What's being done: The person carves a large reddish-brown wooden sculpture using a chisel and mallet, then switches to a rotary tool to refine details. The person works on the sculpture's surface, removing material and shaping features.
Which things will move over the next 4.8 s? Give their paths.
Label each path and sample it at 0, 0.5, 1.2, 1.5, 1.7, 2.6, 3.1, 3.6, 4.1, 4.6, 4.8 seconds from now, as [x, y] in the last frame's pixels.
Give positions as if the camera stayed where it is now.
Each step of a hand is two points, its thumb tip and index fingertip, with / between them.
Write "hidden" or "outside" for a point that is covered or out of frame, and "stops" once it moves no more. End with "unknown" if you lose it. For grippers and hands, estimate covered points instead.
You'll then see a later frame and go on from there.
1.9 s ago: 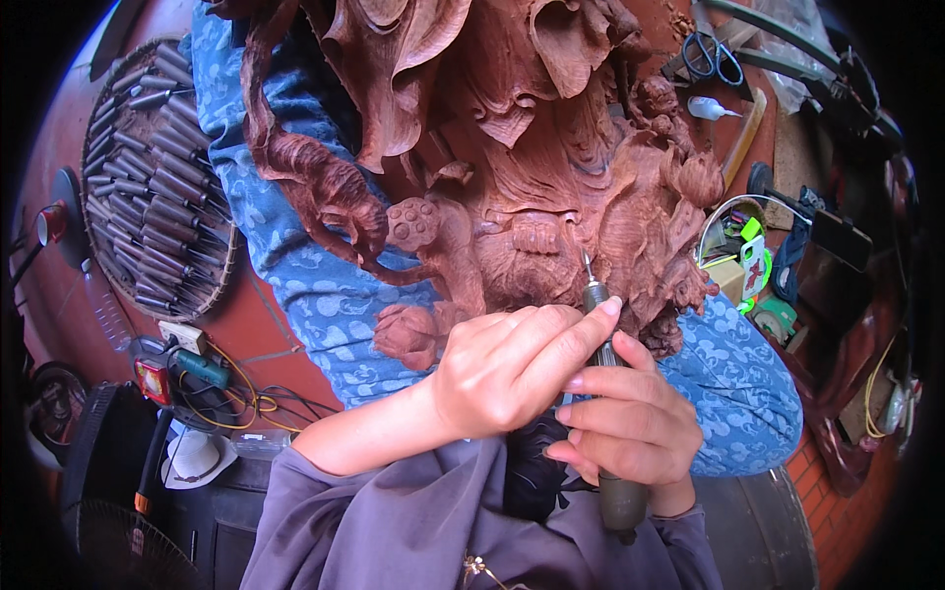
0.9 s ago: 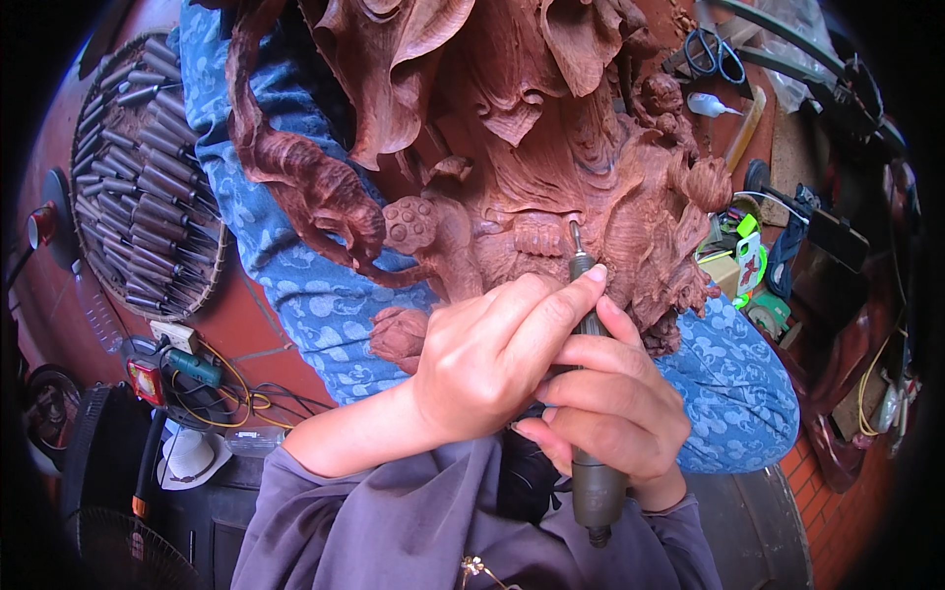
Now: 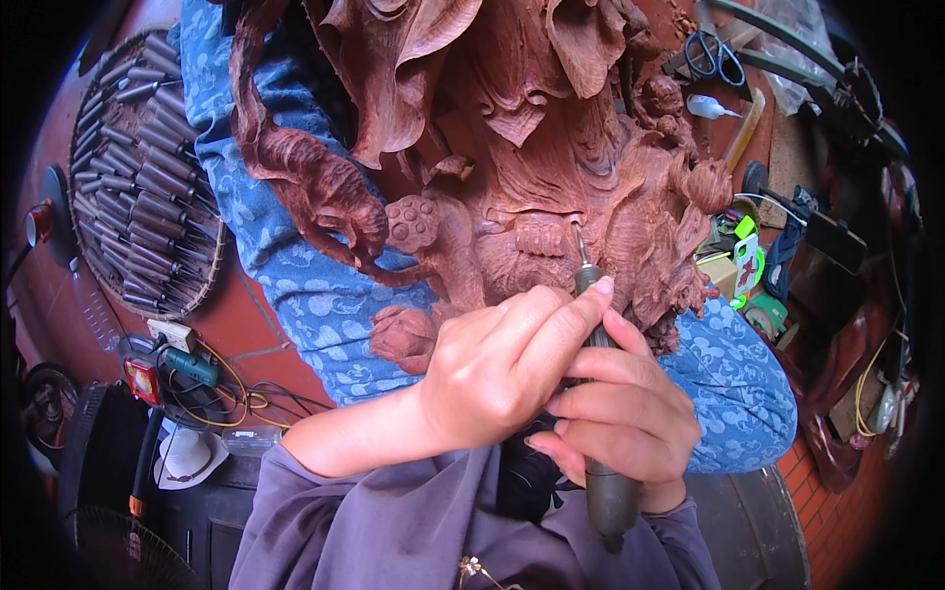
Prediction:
dark grey rotary tool: [601, 398] [588, 392] [578, 399] [571, 397] [571, 394] [611, 398] [612, 389] [596, 387] stops
left hand: [562, 339]/[592, 285] [553, 335]/[581, 278] [554, 338]/[582, 285] [555, 345]/[577, 273] [552, 337]/[572, 281] [565, 324]/[602, 277] [568, 312]/[601, 263] [562, 320]/[597, 272] [562, 321]/[597, 273] [561, 320]/[600, 272] [556, 326]/[596, 278]
right hand: [531, 436]/[565, 434] [520, 428]/[552, 426] [505, 442]/[543, 433] [492, 429]/[531, 425] [491, 434]/[531, 427] [574, 400]/[593, 375] [580, 386]/[597, 355] [558, 393]/[577, 361] [558, 392]/[578, 362] [560, 392]/[585, 360] [558, 399]/[581, 372]

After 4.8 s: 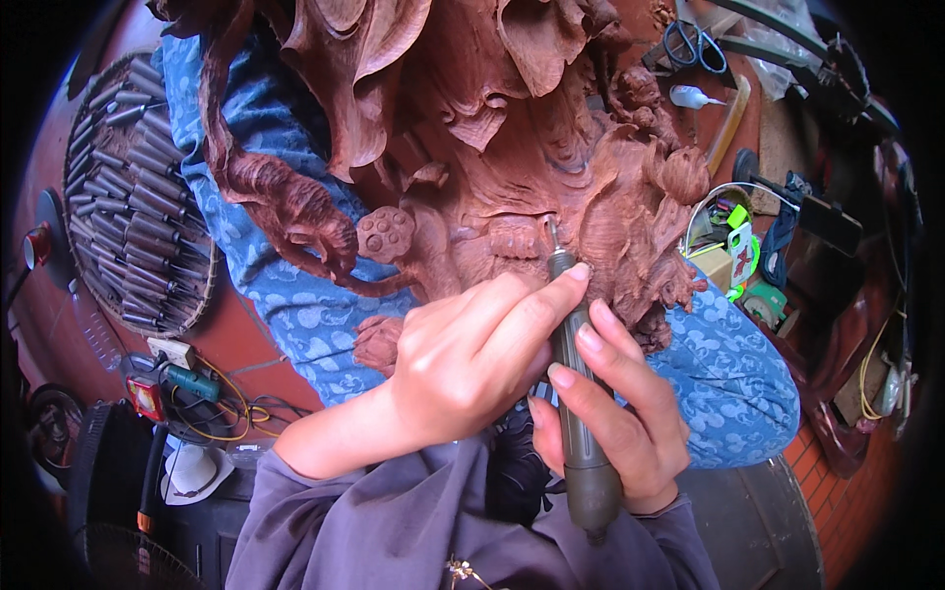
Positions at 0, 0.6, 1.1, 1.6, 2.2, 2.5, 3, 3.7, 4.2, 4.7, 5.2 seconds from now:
dark grey rotary tool: [580, 389] [555, 455] [570, 485] [678, 538] [678, 468] [619, 386] [594, 307] [582, 292] [591, 276] [609, 275] [611, 288]
left hand: [537, 327]/[571, 277] [525, 401]/[566, 395] [556, 441]/[581, 438] [662, 472]/[702, 482] [559, 313]/[660, 342] [563, 318]/[583, 361] [494, 231]/[557, 272] [450, 219]/[542, 225] [449, 211]/[536, 212] [464, 223]/[591, 181] [471, 234]/[588, 185]
right hand: [540, 401]/[560, 374] [543, 481]/[531, 493] [603, 489]/[651, 488] [617, 544]/[680, 499] [615, 382]/[607, 323] [542, 291]/[593, 222] [525, 228]/[547, 171] [504, 215]/[541, 160] [522, 204]/[537, 156] [520, 208]/[545, 162] [525, 214]/[542, 167]

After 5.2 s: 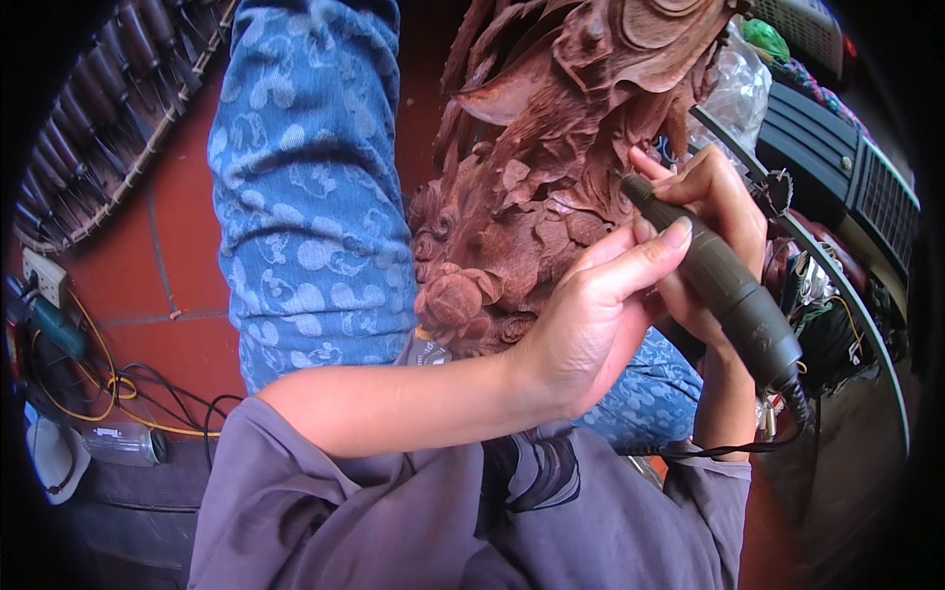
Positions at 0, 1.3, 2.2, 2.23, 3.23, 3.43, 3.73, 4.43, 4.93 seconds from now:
dark grey rotary tool: [715, 271] [640, 409] [517, 433] [513, 426] [712, 435] [736, 455] [716, 403] [615, 192] [613, 192]
left hand: [670, 220]/[706, 221] [603, 397]/[600, 368] [571, 422]/[567, 376] [576, 412]/[574, 370] [749, 467]/[767, 422] [735, 438]/[744, 411] [652, 412]/[685, 400] [551, 347]/[591, 337] [552, 344]/[590, 338]
right hand: [646, 220]/[672, 199] [582, 379]/[610, 350] [570, 298]/[574, 307] [564, 295]/[568, 305] [704, 477]/[706, 442] [703, 445]/[714, 414] [690, 396]/[693, 373] [599, 186]/[606, 192] [597, 184]/[610, 187]

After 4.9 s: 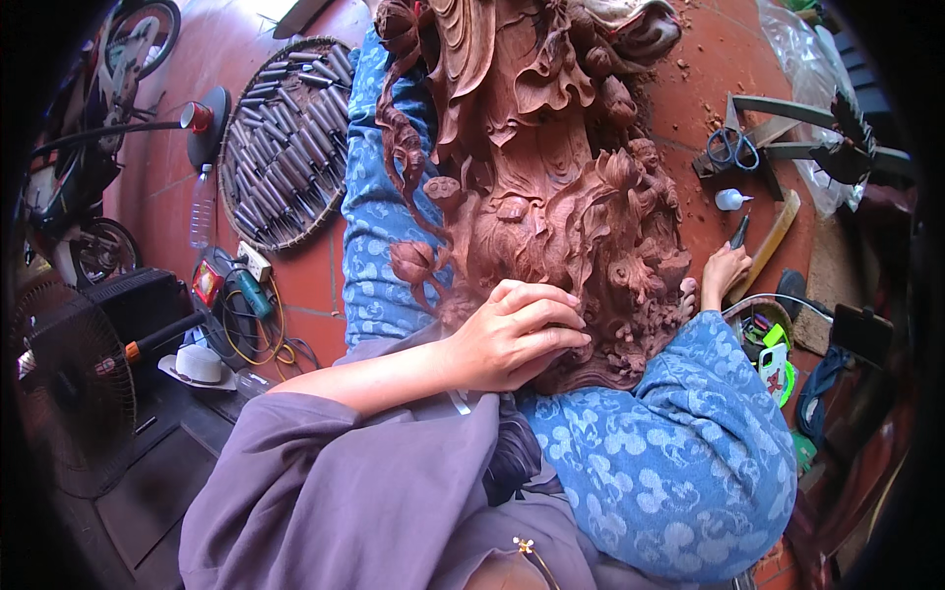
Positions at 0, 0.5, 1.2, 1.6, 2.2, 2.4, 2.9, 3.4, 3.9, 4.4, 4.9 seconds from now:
long wooden mallet stick: [766, 246] [766, 246] [770, 260] [833, 412] [680, 445] [676, 421] [683, 428] [681, 423] [679, 431] [687, 419] [699, 405]
left hand: [554, 348]/[585, 339] [549, 346]/[577, 338] [555, 345]/[586, 334] [559, 349]/[587, 338] [349, 115]/[337, 99] [403, 131]/[380, 99] [410, 123]/[384, 99] [411, 120]/[386, 98] [412, 116]/[382, 99] [412, 120]/[388, 99] [426, 123]/[397, 103]
right hand: [724, 243]/[741, 244] [720, 245]/[748, 241] [766, 286]/[770, 270] [793, 409]/[807, 394] [723, 452]/[731, 416] [715, 432]/[713, 399] [723, 440]/[721, 400] [729, 446]/[716, 394] [725, 452]/[713, 399] [727, 438]/[717, 399] [734, 415]/[721, 362]

